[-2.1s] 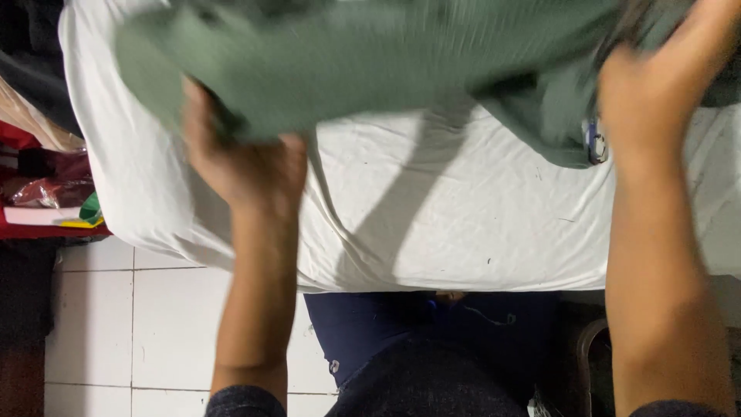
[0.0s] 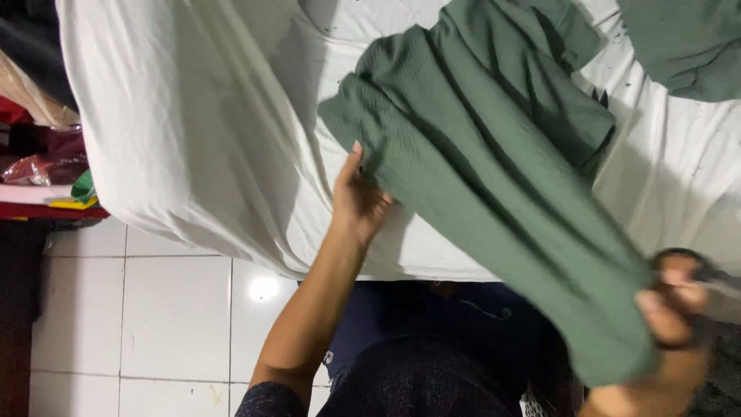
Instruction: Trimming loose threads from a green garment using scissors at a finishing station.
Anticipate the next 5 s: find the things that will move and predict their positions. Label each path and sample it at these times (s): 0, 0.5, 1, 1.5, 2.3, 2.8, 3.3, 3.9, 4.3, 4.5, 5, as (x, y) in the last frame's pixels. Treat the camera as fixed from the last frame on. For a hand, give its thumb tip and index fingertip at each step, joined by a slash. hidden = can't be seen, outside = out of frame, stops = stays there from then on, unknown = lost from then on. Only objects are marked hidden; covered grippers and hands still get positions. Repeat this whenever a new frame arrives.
green collared shirt: (492, 156) (497, 145) (535, 106) (481, 168) (488, 152) (482, 154) (484, 151) (491, 141) (516, 145) (527, 137) (402, 50)
black-handled scissors: (689, 284) (711, 154) (630, 196) (565, 230) (580, 223) (381, 237) (455, 291) (436, 258) (493, 305) (493, 318) (615, 252)
left hand: (361, 145)/(383, 141) (325, 156)/(331, 150) (258, 150)/(255, 129) (306, 239)/(301, 213) (323, 244)/(323, 209) (356, 233)/(340, 221) (352, 236)/(338, 215) (416, 307)/(427, 289) (408, 168)/(429, 174) (448, 110)/(473, 122) outside
right hand: (662, 287)/(680, 293) (694, 155)/(712, 136) unknown

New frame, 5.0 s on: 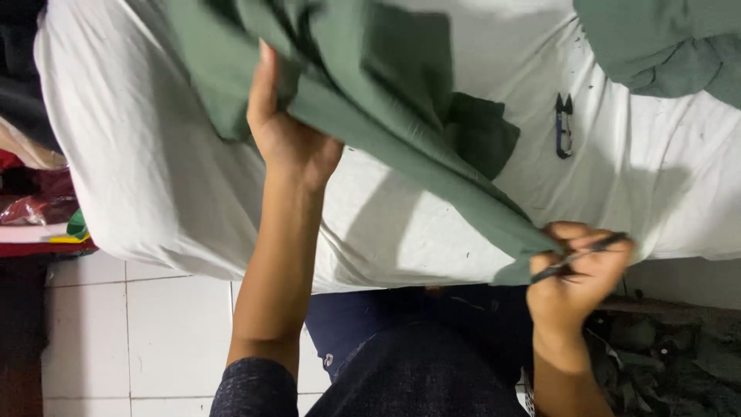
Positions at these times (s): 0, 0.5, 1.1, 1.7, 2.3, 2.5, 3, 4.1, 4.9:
green collared shirt: (359, 87) (374, 148) (385, 154) (399, 162) (399, 157) (405, 154) (408, 162) (430, 167) (406, 145)
black-handled scissors: (579, 255) (645, 250) (558, 214) (447, 231) (477, 225) (554, 217) (578, 210) (448, 228) (473, 161)
left hand: (269, 52)/(298, 31) (253, 187)/(285, 187) (297, 216)/(301, 235) (428, 259)/(428, 244) (423, 288)/(429, 278) (345, 249)/(352, 232) (335, 200)/(328, 209) (329, 199)/(316, 164) (278, 127)/(296, 124)
right hand: (546, 257)/(580, 246) (619, 252)/(651, 245) (540, 224)/(567, 207) (418, 235)/(444, 223) (453, 227)/(473, 211) (518, 214)/(549, 206) (551, 206)/(584, 208) (454, 227)/(460, 219) (478, 170)/(490, 150)

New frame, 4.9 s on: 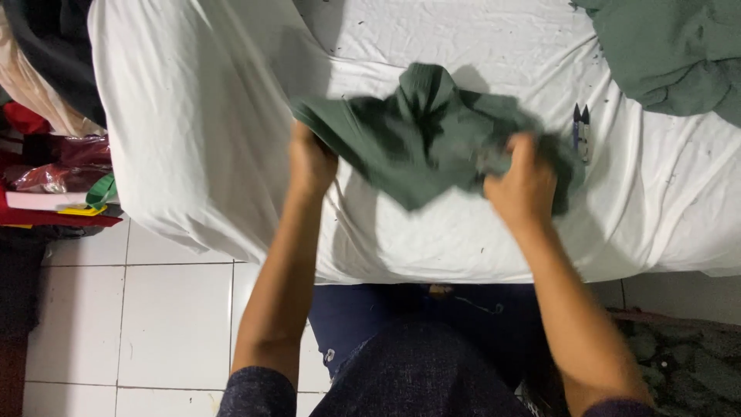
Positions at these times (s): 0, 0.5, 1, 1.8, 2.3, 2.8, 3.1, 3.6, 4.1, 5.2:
green collared shirt: (434, 139) (409, 97) (419, 117) (438, 176) (437, 181) (436, 179) (434, 178) (435, 168) (437, 171) (436, 176)
black-handled scissors: (496, 160) (566, 92) (454, 183) (547, 259) (499, 268) (427, 242) (499, 237) (460, 224) (497, 228) (549, 249)
left hand: (313, 112)/(329, 111) (366, 173)/(361, 149) (362, 226)/(366, 206) (398, 244)/(390, 237) (395, 234)/(389, 221) (400, 242)/(389, 224) (398, 241)/(387, 226) (397, 238)/(386, 241) (355, 211)/(361, 187) (365, 243)/(371, 246)
right hand: (500, 169)/(514, 149) (527, 103)/(577, 80) (447, 191)/(468, 173) (500, 253)/(559, 229) (474, 275)/(502, 262) (427, 247)/(441, 237) (476, 237)/(503, 234) (458, 230)/(473, 218) (483, 225)/(507, 221) (537, 251)/(555, 246)

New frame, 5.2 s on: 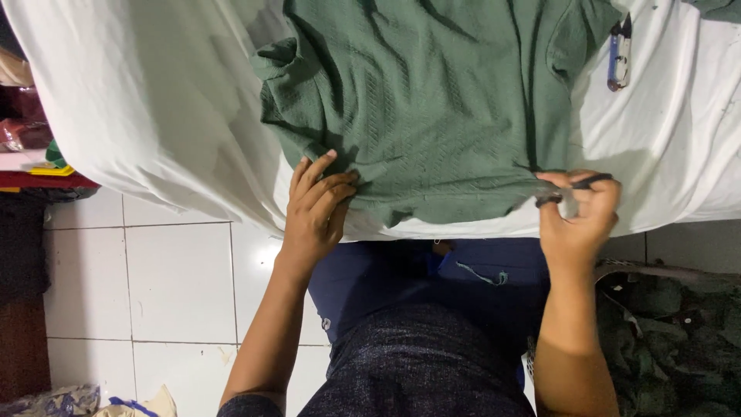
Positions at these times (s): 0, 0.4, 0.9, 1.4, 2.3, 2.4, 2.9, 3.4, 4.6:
green collared shirt: (428, 104) (421, 108) (417, 113) (435, 122) (436, 92) (435, 91) (436, 88) (431, 84) (437, 68)
black-handled scissors: (567, 191) (559, 200) (479, 227) (541, 230) (519, 156) (524, 152) (530, 177) (351, 147) (596, 176)
left hand: (346, 191)/(352, 194) (332, 217)/(357, 197) (378, 213)/(386, 206) (373, 224)/(369, 220) (363, 157)/(347, 134) (353, 162)/(341, 143) (373, 278)/(367, 271) (313, 192)/(321, 185) (310, 157)/(308, 144)
right hand: (552, 194)/(574, 187) (533, 209)/(555, 196) (470, 226)/(475, 201) (495, 223)/(513, 212) (501, 163)/(539, 153) (507, 156)/(547, 149) (495, 167)/(541, 169) (369, 159)/(371, 132) (558, 162)/(608, 161)

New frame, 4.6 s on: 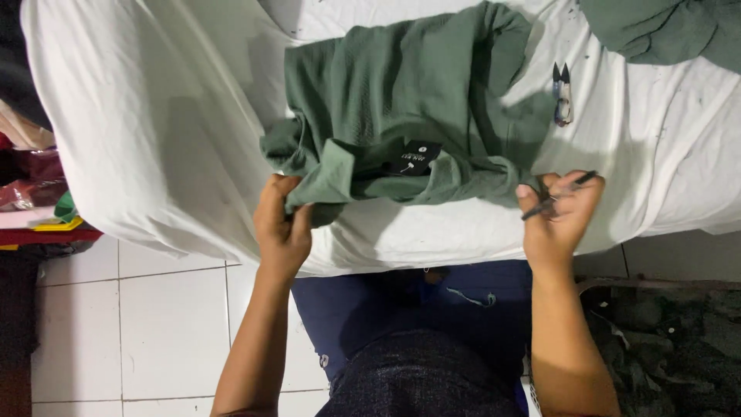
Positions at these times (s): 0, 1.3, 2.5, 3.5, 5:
green collared shirt: (411, 116) (388, 117) (373, 132) (376, 130) (358, 132)
black-handled scissors: (556, 197) (557, 205) (454, 198) (507, 261) (427, 201)
left hand: (306, 196)/(305, 184) (314, 159)/(317, 150) (389, 211)/(389, 177) (359, 203)/(372, 183) (288, 204)/(272, 184)
right hand: (523, 187)/(563, 184) (517, 196)/(551, 196) (423, 209)/(446, 174) (483, 274)/(491, 251) (413, 221)/(440, 191)

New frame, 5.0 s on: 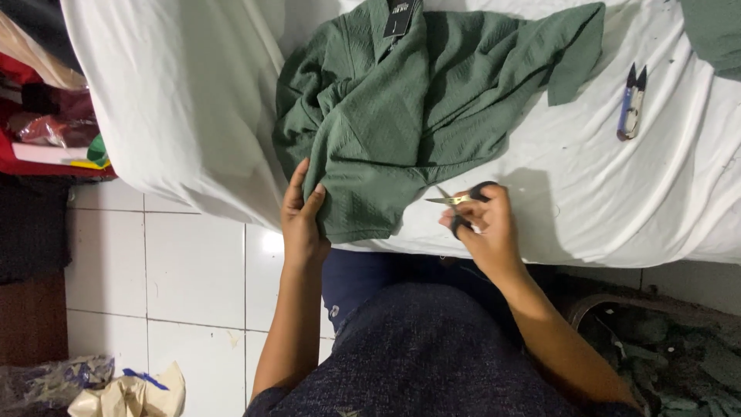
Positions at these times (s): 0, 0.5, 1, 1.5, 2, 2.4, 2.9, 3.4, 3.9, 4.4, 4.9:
green collared shirt: (399, 116) (406, 104) (421, 100) (416, 110) (417, 112) (413, 112) (417, 113) (411, 103) (417, 126) (429, 116) (431, 123)
black-handled scissors: (461, 203) (433, 214) (599, 140) (530, 215) (471, 190) (505, 197) (489, 195) (417, 168) (531, 215) (464, 181) (513, 185)
left hand: (319, 184)/(304, 160) (360, 199)/(360, 146) (423, 169)/(412, 142) (342, 177)/(349, 163) (421, 202)/(416, 198) (420, 203)/(415, 200) (420, 212)/(416, 209) (425, 229)/(428, 220) (385, 163)/(347, 132) (431, 209)/(438, 192) (343, 160)/(309, 138)
right hand: (443, 221)/(476, 194) (406, 211)/(435, 200) (557, 125)/(574, 139) (515, 206)/(540, 202) (461, 191)/(476, 176) (480, 199)/(500, 186) (472, 200)/(497, 181) (420, 177)/(440, 152) (506, 209)/(533, 205) (440, 188)/(475, 168) (473, 181)/(510, 166)

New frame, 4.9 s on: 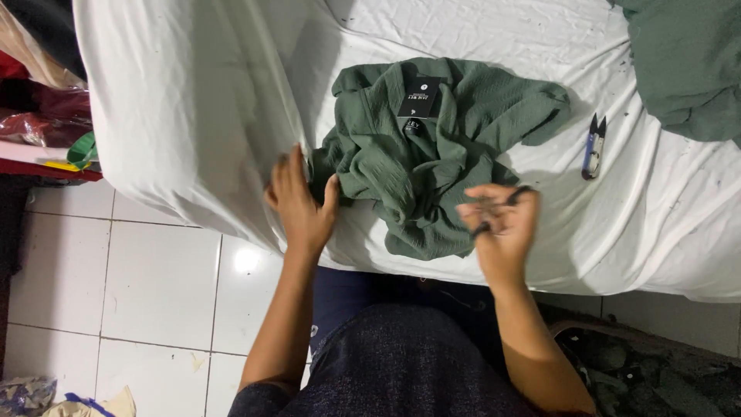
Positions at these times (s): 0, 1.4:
green collared shirt: (423, 151) (469, 178)
black-handled scissors: (496, 211) (618, 233)
left hand: (337, 178)/(307, 154) (389, 216)/(395, 177)
right hand: (460, 206)/(493, 194) (574, 223)/(600, 232)

